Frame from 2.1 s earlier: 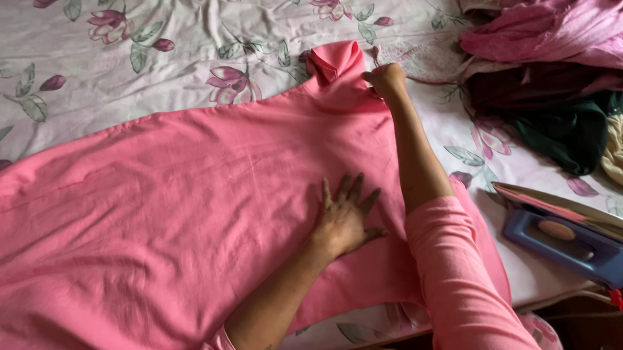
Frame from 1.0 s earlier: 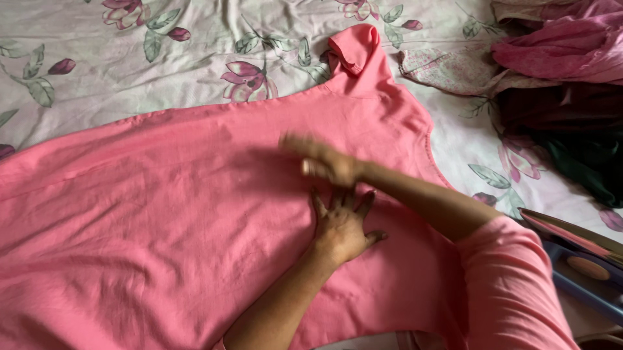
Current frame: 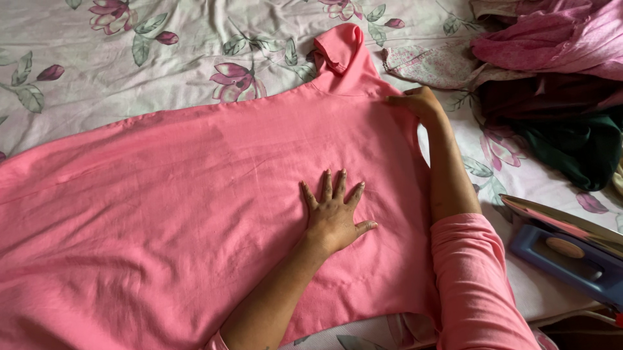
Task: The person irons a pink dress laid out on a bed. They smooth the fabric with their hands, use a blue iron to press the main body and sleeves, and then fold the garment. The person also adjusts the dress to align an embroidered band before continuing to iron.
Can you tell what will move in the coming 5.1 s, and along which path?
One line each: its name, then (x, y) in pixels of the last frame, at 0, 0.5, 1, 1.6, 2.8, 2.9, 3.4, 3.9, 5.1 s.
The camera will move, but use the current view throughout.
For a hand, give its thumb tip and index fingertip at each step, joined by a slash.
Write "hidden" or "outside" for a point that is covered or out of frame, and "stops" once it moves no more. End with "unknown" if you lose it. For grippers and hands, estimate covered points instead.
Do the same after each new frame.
pink dress: (229, 224) (228, 222) (225, 223) (240, 210) (223, 195) (217, 196) (216, 183) (227, 183) (216, 192)
left hand: (376, 225)/(359, 182) (377, 225)/(359, 178) (376, 222)/(353, 179) (376, 216)/(346, 173) (354, 193)/(341, 158) (353, 200)/(334, 164) (311, 274)/(295, 235) outside/(132, 340) (231, 294)/(192, 254)
right hand: (391, 100)/(395, 100) (359, 95)/(371, 68) (291, 114)/(287, 87) (196, 123)/(183, 98) (357, 205)/(359, 182) (349, 220)/(356, 192) (345, 282)/(343, 243) (346, 312)/(329, 293) (356, 328)/(334, 319)

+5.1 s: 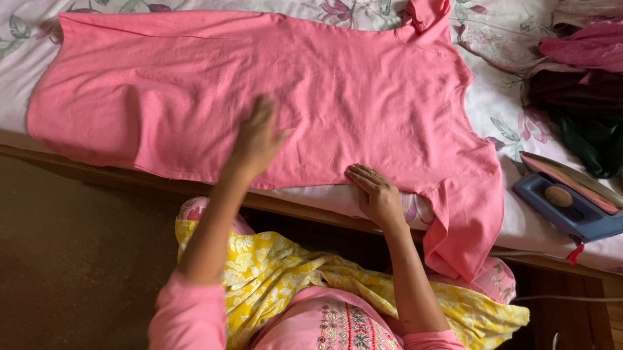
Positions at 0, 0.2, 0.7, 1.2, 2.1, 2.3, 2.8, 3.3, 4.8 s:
blue iron: (567, 197) (567, 197) (567, 197) (567, 197) (575, 192) (580, 183) (543, 141) (360, 163) (271, 167)
left hand: (289, 130)/(273, 97) (327, 124)/(309, 99) (237, 109)/(204, 77) (372, 165)/(363, 132) (368, 158)/(361, 134) (366, 159)/(359, 134) (356, 158)/(352, 135) (275, 139)/(262, 116) (193, 110)/(209, 97)
right hand: (362, 185)/(349, 171) (362, 182)/(349, 171) (359, 185)/(345, 173) (392, 188)/(390, 173) (520, 178)/(539, 183) (561, 156)/(575, 170) (517, 120)/(540, 97) (341, 160)/(353, 147) (239, 158)/(265, 152)

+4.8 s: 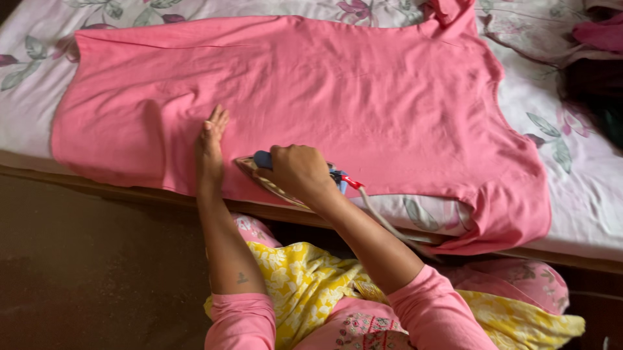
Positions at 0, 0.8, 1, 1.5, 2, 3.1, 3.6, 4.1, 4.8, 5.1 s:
blue iron: (287, 180) (316, 132) (303, 104) (287, 59) (308, 116) (280, 94) (375, 169) (360, 108) (403, 170) (462, 162)
left hand: (204, 124)/(219, 109) (288, 131)/(261, 106) (290, 144)/(268, 121) (289, 142)/(268, 119) (284, 129)/(255, 106) (267, 134)/(253, 113) (273, 134)/(252, 114) (316, 151)/(301, 126) (311, 146)/(294, 120) (311, 146)/(295, 122)
right hand: (254, 172)/(280, 163) (293, 119)/(318, 112) (282, 92)/(304, 85) (270, 47)/(290, 41) (285, 108)/(303, 100) (259, 85)/(277, 78) (350, 158)/(367, 152) (341, 91)/(363, 87) (378, 147)/(399, 144) (455, 131)/(474, 134)

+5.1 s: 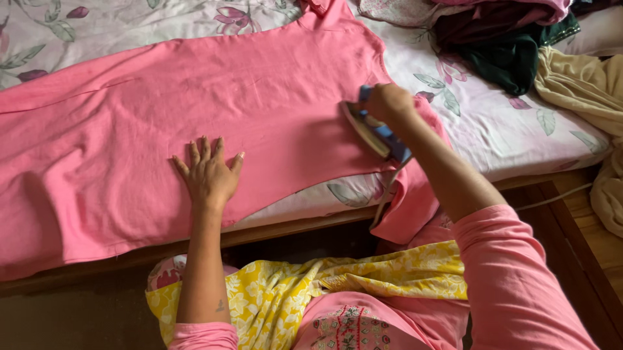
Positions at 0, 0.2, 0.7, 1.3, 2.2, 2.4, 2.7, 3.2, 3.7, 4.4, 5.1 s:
blue iron: (376, 129) (405, 130) (401, 125) (406, 130) (308, 115) (336, 100) (346, 104) (345, 105) (345, 101) (347, 100) (339, 108)
left hand: (241, 155)/(218, 136) (239, 156)/(217, 137) (222, 157)/(215, 156) (230, 94)/(230, 96) (232, 103)/(228, 93) (243, 116)/(245, 114) (255, 144)/(252, 140) (245, 129)/(243, 130) (181, 154)/(188, 151) (118, 213)/(109, 199) (291, 169)/(255, 145)
right hand: (365, 106)/(380, 104) (389, 103)/(412, 101) (389, 102)/(412, 101) (391, 104)/(417, 108) (295, 105)/(304, 94) (334, 90)/(342, 81) (331, 86)/(354, 87) (331, 88)/(351, 88) (335, 90)/(347, 83) (331, 83)/(354, 78) (325, 105)/(333, 95)

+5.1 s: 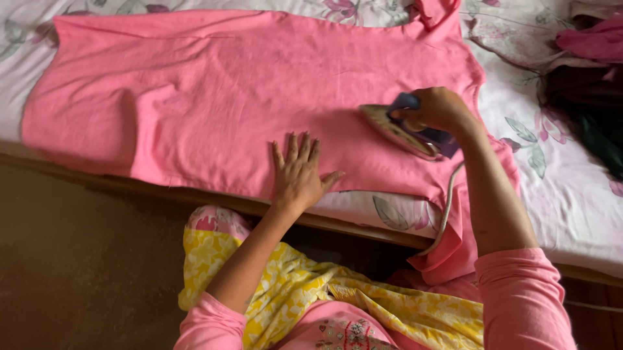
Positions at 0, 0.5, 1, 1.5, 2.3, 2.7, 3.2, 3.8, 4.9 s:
blue iron: (411, 126) (351, 92) (350, 60) (367, 113) (320, 65) (317, 48) (370, 102) (385, 61) (439, 147)
left hand: (341, 172)/(314, 136) (342, 183)/(329, 146) (341, 182)/(329, 145) (338, 179)/(325, 139) (338, 154)/(322, 120) (339, 152)/(326, 118) (338, 147)/(325, 117) (339, 147)/(326, 117) (336, 144)/(325, 112)
right hand: (397, 119)/(409, 110) (335, 81)/(356, 73) (338, 42)/(358, 40) (344, 98)/(366, 97) (313, 32)/(330, 38) (312, 24)/(328, 21) (360, 78)/(376, 77) (385, 32)/(402, 36) (427, 119)/(446, 129)

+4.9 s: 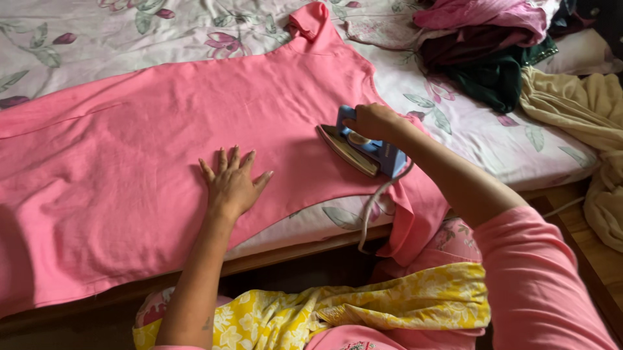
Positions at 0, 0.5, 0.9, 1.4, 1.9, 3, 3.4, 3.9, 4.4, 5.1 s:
blue iron: (362, 144) (358, 105) (360, 77) (376, 117) (424, 132) (358, 169) (360, 179) (395, 177) (439, 150) (338, 103)
left hand: (273, 174)/(252, 148) (309, 197)/(294, 164) (309, 194)/(295, 160) (306, 193)/(290, 160) (304, 193)/(289, 160) (289, 181)/(274, 148) (291, 179)/(277, 148) (302, 197)/(285, 162) (331, 139)/(312, 113) (320, 122)/(296, 100)
right hand: (344, 124)/(362, 127) (352, 81)/(368, 80) (362, 54)/(373, 55) (358, 100)/(371, 101) (409, 123)/(420, 118) (343, 169)/(353, 157) (345, 181)/(355, 166) (380, 176)/(393, 170) (423, 137)/(445, 139) (326, 95)/(345, 89)

